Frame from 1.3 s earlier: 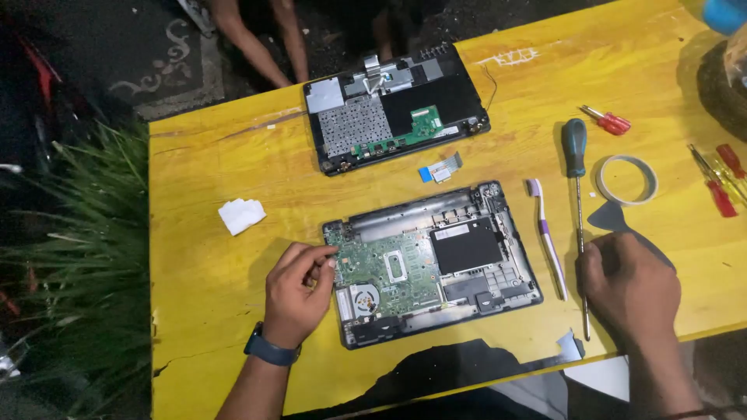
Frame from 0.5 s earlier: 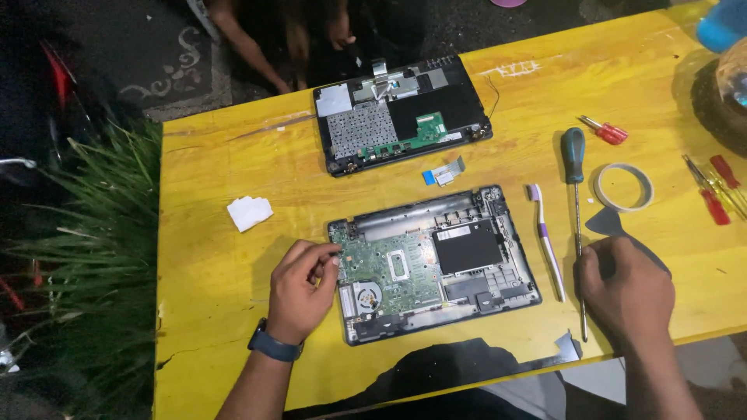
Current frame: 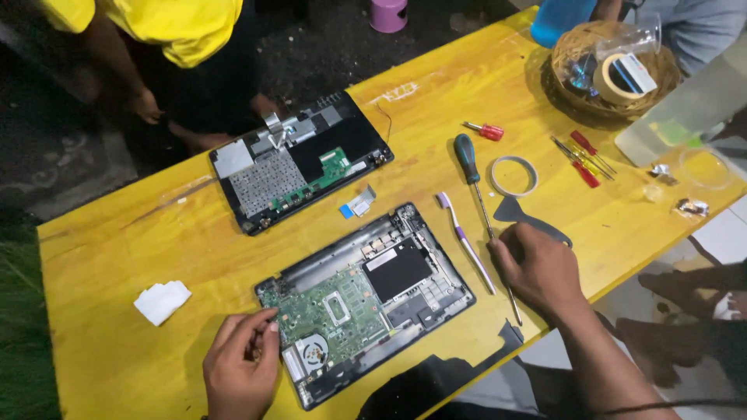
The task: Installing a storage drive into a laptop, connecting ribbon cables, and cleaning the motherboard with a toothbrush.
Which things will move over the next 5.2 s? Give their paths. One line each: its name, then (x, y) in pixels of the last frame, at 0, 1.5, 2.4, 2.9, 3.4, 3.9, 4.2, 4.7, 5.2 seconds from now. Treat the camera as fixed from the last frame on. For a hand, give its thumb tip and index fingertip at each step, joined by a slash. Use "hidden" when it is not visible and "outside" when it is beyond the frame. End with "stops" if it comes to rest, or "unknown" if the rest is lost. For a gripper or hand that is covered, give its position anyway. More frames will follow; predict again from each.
long screwdriver with teal handle: (483, 211) (483, 211) (511, 203) (537, 197) (489, 212) (491, 210) (491, 208) (492, 208) (488, 214)
left hand: (272, 329)/(275, 311) (267, 325)/(270, 308) (269, 344)/(277, 327) (329, 244)/(329, 227) (355, 219)/(352, 210) (380, 238)/(380, 231) (404, 281)/(408, 266) (400, 296)/(406, 270) (407, 316)/(396, 315)
right hand: (492, 243)/(502, 242) (499, 249)/(507, 247) (522, 243)/(517, 234) (529, 235)/(535, 227) (503, 250)/(507, 239) stops

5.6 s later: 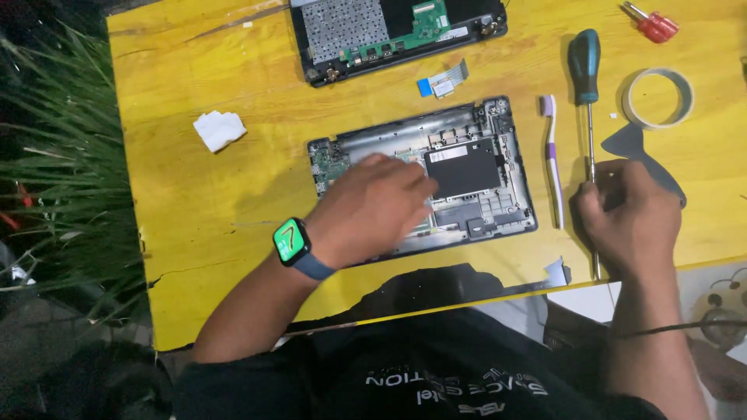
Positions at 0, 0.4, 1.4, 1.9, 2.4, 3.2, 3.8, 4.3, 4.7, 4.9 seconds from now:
green L-shaped port circuit board: (416, 37) (416, 37) (430, 32) (509, 177) (509, 186) (521, 159) (509, 169) (521, 168) stops
left hand: (428, 212)/(422, 203) (383, 76)/(382, 46) (379, 64)/(390, 44) (471, 147)/(481, 143) (461, 174)/(468, 173) (449, 144)/(461, 115) (449, 144)/(456, 126) (459, 128)/(479, 101) (478, 157)/(482, 138) (488, 177)/(494, 148)
right hand: (587, 186)/(600, 178) (598, 183)/(603, 168) (589, 180)/(599, 160) (543, 210)/(571, 170) (534, 201)/(537, 183) (564, 178)/(568, 162) (552, 195)/(561, 176) (543, 207)/(551, 177) (533, 212)/(542, 187) (536, 211)/(544, 191)

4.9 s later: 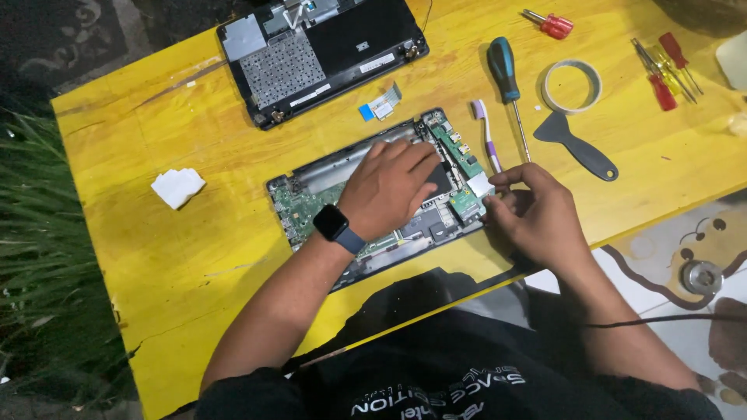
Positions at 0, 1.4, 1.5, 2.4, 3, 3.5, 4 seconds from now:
green L-shaped port circuit board: (463, 170) (456, 166) (455, 167) (456, 169) (448, 150) (453, 165) (453, 165)
left hand: (437, 184)/(437, 157) (452, 221)/(450, 188) (452, 221)/(452, 186) (442, 202)/(443, 200) (440, 208)/(444, 204) (343, 153)/(358, 151) (370, 146)/(364, 156)
right hand: (490, 207)/(493, 187) (464, 206)/(471, 182) (463, 206)/(470, 182) (478, 202)/(475, 186) (460, 172)/(454, 152) (488, 154)/(493, 137) (507, 176)/(516, 171)

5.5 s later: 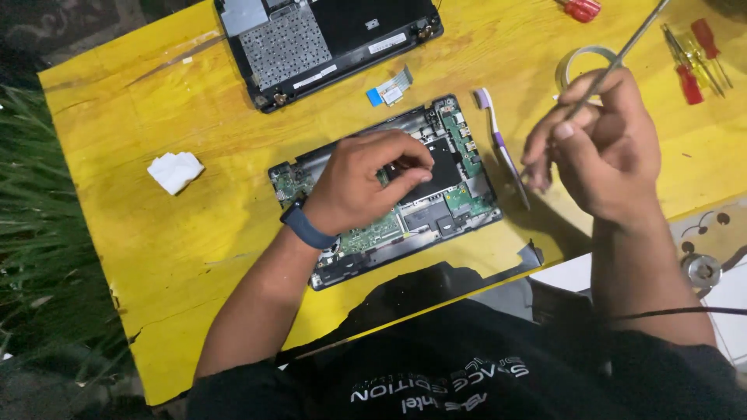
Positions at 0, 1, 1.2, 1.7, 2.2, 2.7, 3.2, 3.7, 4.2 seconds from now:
long screwdriver with teal handle: (630, 47) (657, 157) (663, 161) (652, 146) (602, 70) (580, 14) (561, 11) (491, 38) (472, 25)
left hand: (431, 173)/(428, 167) (442, 178)/(440, 174) (443, 180)/(443, 177) (436, 177)/(443, 168) (411, 146)/(425, 114) (422, 176)/(417, 172) (421, 174)/(419, 170) (366, 105)/(377, 89) (486, 51)/(468, 30)
right hand: (558, 124)/(565, 109) (595, 157)/(628, 152) (593, 166)/(625, 158) (551, 157)/(570, 151) (558, 79)/(562, 82) (519, 44)/(527, 49) (495, 49)/(500, 47) (457, 45)/(466, 59) (466, 66)/(480, 55)

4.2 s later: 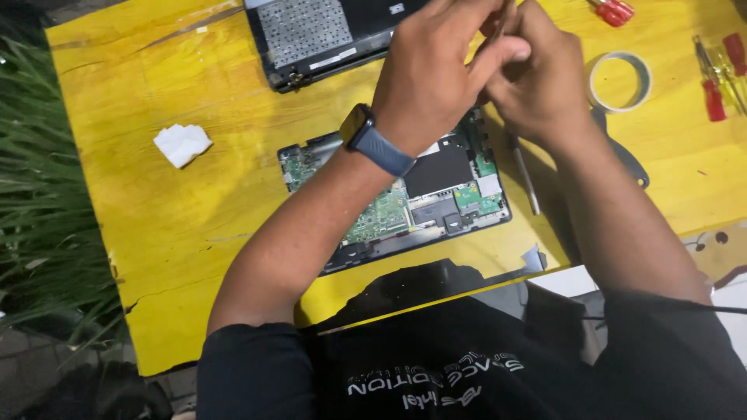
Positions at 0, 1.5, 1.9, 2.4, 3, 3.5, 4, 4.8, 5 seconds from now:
long screwdriver with teal handle: (505, 18) hidden (539, 1) (598, 1) (592, 10) (608, 55) (616, 73) (532, 37) (516, 37)
right hand: (492, 60)/(509, 51) (478, 62)/(490, 73) (487, 53)/(493, 66) (536, 29)/(529, 37) (519, 62)/(511, 63) (508, 109)/(498, 108) (471, 132)/(467, 130) (489, 131)/(505, 114) (484, 135)/(494, 118)

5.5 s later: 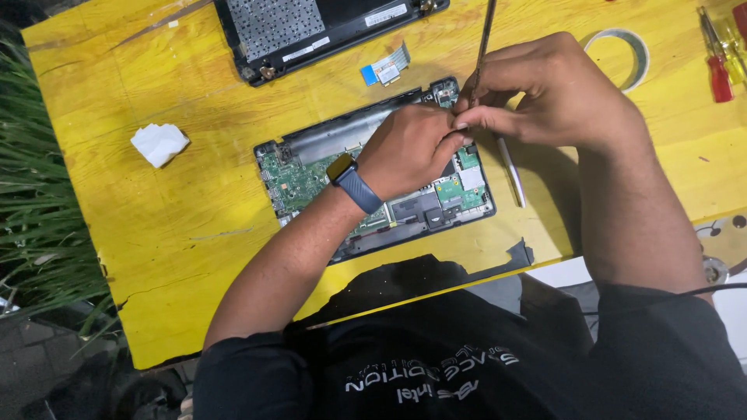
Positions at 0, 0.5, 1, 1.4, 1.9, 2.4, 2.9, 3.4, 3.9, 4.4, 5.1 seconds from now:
long screwdriver with teal handle: (487, 28) (492, 39) (501, 28) (514, 27) (522, 29) (510, 30) (482, 42) (473, 32) (477, 34) (520, 42) (528, 60)
left hand: (465, 138)/(441, 150) (465, 139)/(443, 151) (457, 141)/(453, 140) (466, 154)/(453, 141) (463, 148)/(455, 143) (463, 153)/(453, 141) (463, 146)/(449, 142) (462, 135)/(449, 142) (462, 137)/(441, 147) (474, 129)/(467, 137) (484, 131)/(495, 125)
right hand: (458, 131)/(465, 109) (460, 139)/(471, 116) (461, 133)/(475, 108) (466, 129)/(478, 104) (465, 128)/(478, 104) (460, 129)/(473, 107) (453, 131)/(471, 109) (452, 126)/(471, 108) (452, 129)/(469, 111) (468, 144)/(472, 106) (486, 121)/(503, 102)

